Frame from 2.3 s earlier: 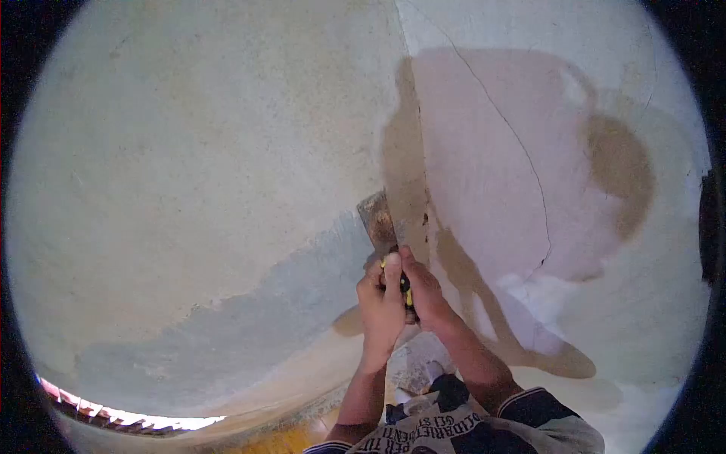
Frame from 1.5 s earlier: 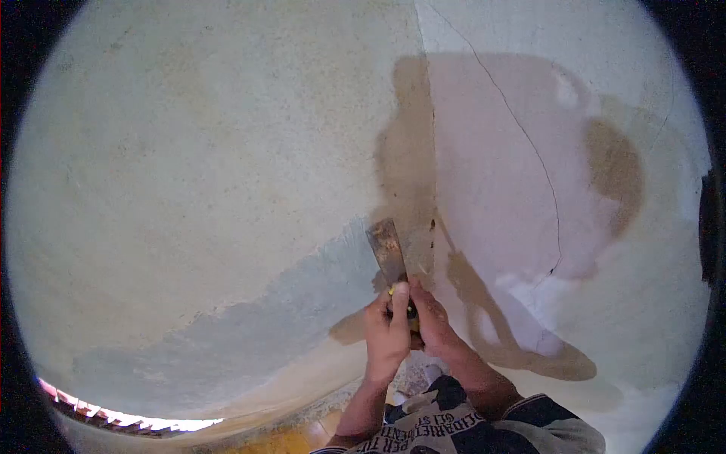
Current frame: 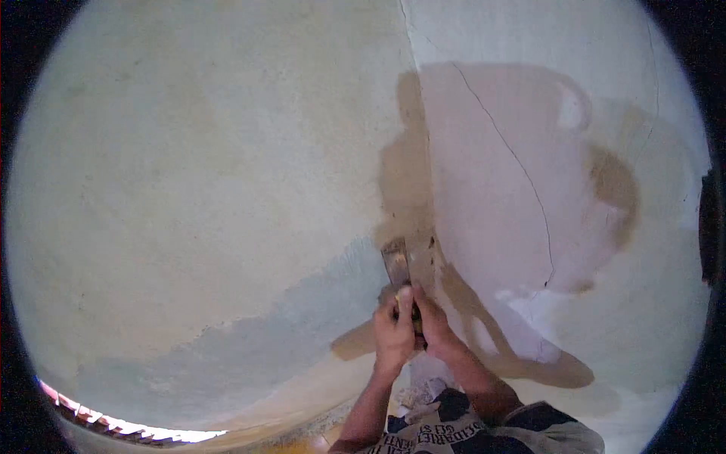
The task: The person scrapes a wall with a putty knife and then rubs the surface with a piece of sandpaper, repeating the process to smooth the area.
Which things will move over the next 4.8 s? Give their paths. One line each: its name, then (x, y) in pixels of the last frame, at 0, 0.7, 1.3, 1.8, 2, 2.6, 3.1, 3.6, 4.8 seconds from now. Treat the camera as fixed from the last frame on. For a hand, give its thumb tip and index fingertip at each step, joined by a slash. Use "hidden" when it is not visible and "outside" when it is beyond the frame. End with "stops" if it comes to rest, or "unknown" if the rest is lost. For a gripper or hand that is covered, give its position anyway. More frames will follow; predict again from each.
putty knife with black and yellow handle: (400, 284) (406, 295) (405, 290) (405, 285) (407, 292) (406, 275) (401, 289) (398, 277) (382, 431)
left hand: (407, 289)/(410, 305) (411, 302)/(416, 314) (411, 297)/(416, 311) (410, 290)/(415, 308) (411, 301)/(416, 314) (410, 282)/(414, 298) (405, 292)/(410, 308) (400, 288)/(408, 304) (379, 425)/(390, 430)
right hand: (415, 287)/(399, 301) (421, 292)/(404, 304) (420, 294)/(405, 307) (423, 286)/(401, 301) (424, 294)/(406, 308) (420, 281)/(403, 294) (416, 280)/(396, 295) (419, 274)/(394, 289) (385, 430)/(380, 435)

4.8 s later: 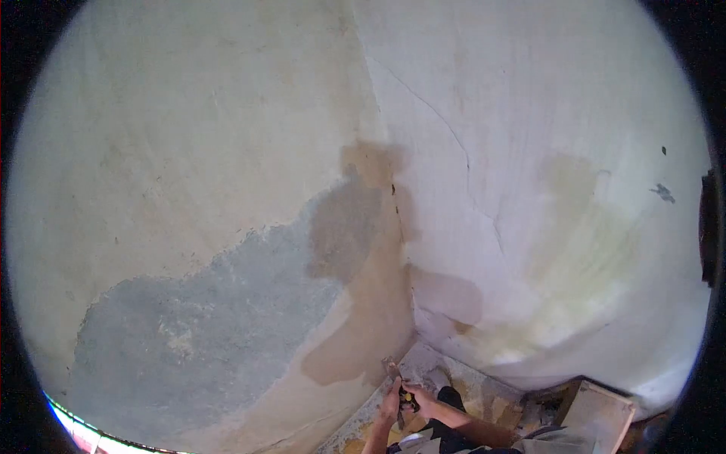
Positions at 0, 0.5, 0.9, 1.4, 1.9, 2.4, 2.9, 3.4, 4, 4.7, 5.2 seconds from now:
putty knife with black and yellow handle: (402, 386) (405, 304) (397, 236) (395, 229) (394, 212) (396, 228) (397, 219) (398, 231) (396, 230) (397, 240) (396, 222)
left hand: (397, 379)/(409, 384) (409, 307)/(418, 310) (399, 238)/(407, 248) (395, 230)/(401, 240) (391, 215)/(404, 226) (394, 228)/(405, 238) (395, 220)/(405, 231) (400, 227)/(405, 236) (397, 231)/(405, 237) (397, 235)/(402, 242) (392, 218)/(397, 227)
right hand: (404, 383)/(401, 392) (414, 310)/(406, 316) (406, 239)/(398, 250) (400, 227)/(397, 244) (399, 215)/(398, 233) (400, 232)/(400, 240) (402, 224)/(404, 239) (404, 241)/(404, 246) (404, 232)/(404, 250) (403, 256)/(404, 243) (403, 254)/(401, 239)

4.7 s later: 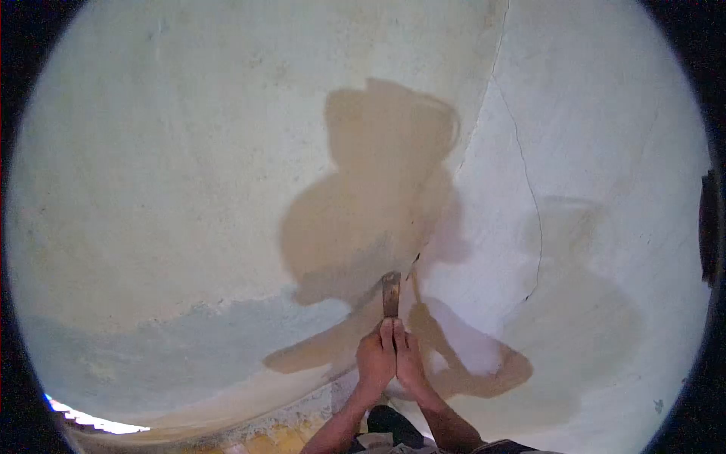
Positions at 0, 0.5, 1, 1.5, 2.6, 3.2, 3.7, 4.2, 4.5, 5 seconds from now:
putty knife with black and yellow handle: (390, 316) (399, 296) (397, 290) (397, 299) (398, 299) (401, 286) (397, 306) (403, 287) (396, 294) (399, 295)
left hand: (394, 320)/(395, 322) (399, 305)/(399, 309) (396, 298)/(398, 300) (397, 307)/(398, 312) (400, 309)/(404, 322) (403, 292)/(403, 306) (401, 312)/(398, 319) (409, 298)/(405, 304) (402, 304)/(399, 312) (404, 306)/(401, 317)
right hand: (388, 335)/(396, 316) (389, 329)/(393, 308) (394, 319)/(400, 300) (391, 326)/(398, 304) (400, 315)/(396, 317) (397, 311)/(401, 291) (405, 310)/(394, 328) (409, 299)/(399, 310) (400, 311)/(396, 305) (415, 303)/(398, 323)

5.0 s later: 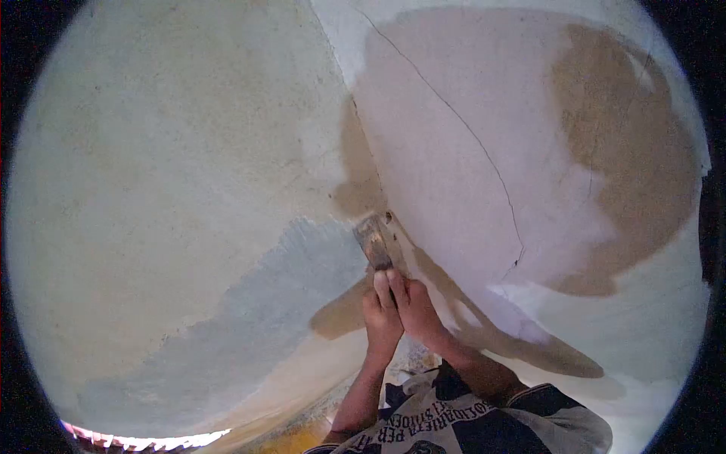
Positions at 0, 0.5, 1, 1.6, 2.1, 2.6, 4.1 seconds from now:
putty knife with black and yellow handle: (382, 263) (385, 273) (369, 248) (373, 270) (367, 239) (401, 338) (454, 378)
left hand: (387, 277)/(395, 285) (385, 284)/(391, 292) (372, 264)/(387, 281) (373, 282)/(384, 295) (365, 255)/(378, 264) (403, 340)/(408, 348) (412, 437)/(417, 437)
right hand: (395, 273)/(392, 292) (390, 282)/(390, 295) (373, 271)/(381, 268) (379, 287)/(382, 285) (373, 252)/(372, 262) (403, 343)/(402, 356) (458, 392)/(462, 379)

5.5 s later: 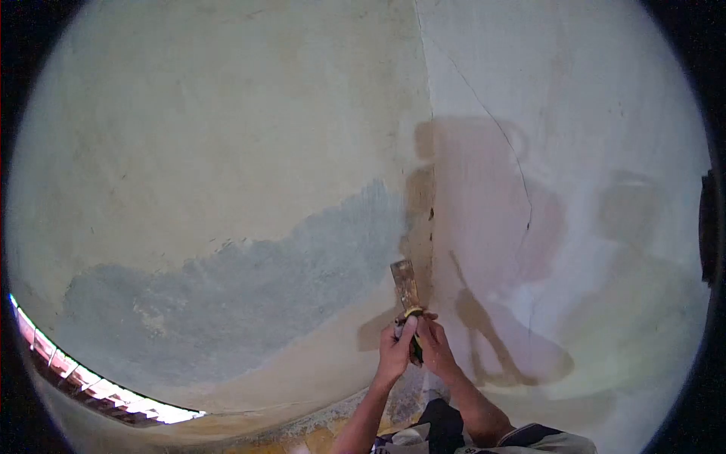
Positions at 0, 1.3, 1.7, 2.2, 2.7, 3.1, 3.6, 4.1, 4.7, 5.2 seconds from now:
putty knife with black and yellow handle: (412, 309) (411, 261) (401, 363) (421, 292) (423, 270) (402, 290) (404, 330) (407, 261) (409, 249) (408, 263)
small piece of gray sandpaper: (398, 330) (396, 281) (401, 295) (408, 314) (414, 286) (394, 308) (388, 346) (391, 275) (393, 264) (395, 277)
left hand: (414, 318)/(423, 324) (406, 268)/(411, 289) (397, 367)/(404, 378) (425, 298)/(429, 320) (426, 277)/(424, 296) (408, 295)/(412, 304) (407, 339)/(416, 338) (406, 264)/(410, 281) (413, 259)/(416, 266) (408, 263)/(411, 273)
right hand: (420, 319)/(409, 325) (416, 268)/(406, 280) (398, 382)/(408, 369) (420, 326)/(431, 289) (422, 296)/(433, 260) (423, 332)/(448, 298) (416, 341)/(400, 351) (419, 263)/(403, 284) (422, 258)/(400, 271) (421, 263)/(401, 281)

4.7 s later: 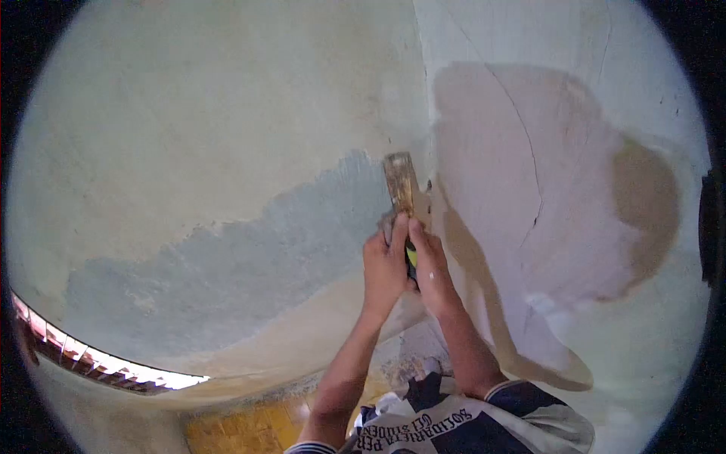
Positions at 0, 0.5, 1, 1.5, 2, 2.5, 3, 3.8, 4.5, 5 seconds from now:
putty knife with black and yellow handle: (404, 212) (403, 227) (406, 215) (397, 203) (395, 211) (403, 209) (401, 205) (406, 207) stops
left hand: (407, 223)/(412, 231) (402, 228)/(407, 238) (409, 225)/(408, 234) (400, 216)/(399, 226) (392, 217)/(392, 229) (404, 218)/(402, 218) (402, 208)/(404, 212) (406, 216)/(408, 226) (400, 209)/(397, 214) (405, 210)/(402, 206)
right hand: (418, 223)/(395, 235) (417, 228)/(397, 246) (420, 224)/(398, 237) (411, 213)/(390, 231) (405, 213)/(384, 227) (415, 216)/(393, 228) (417, 205)/(397, 230) (417, 218)/(396, 235) (413, 216)/(391, 221) (418, 208)/(392, 220)

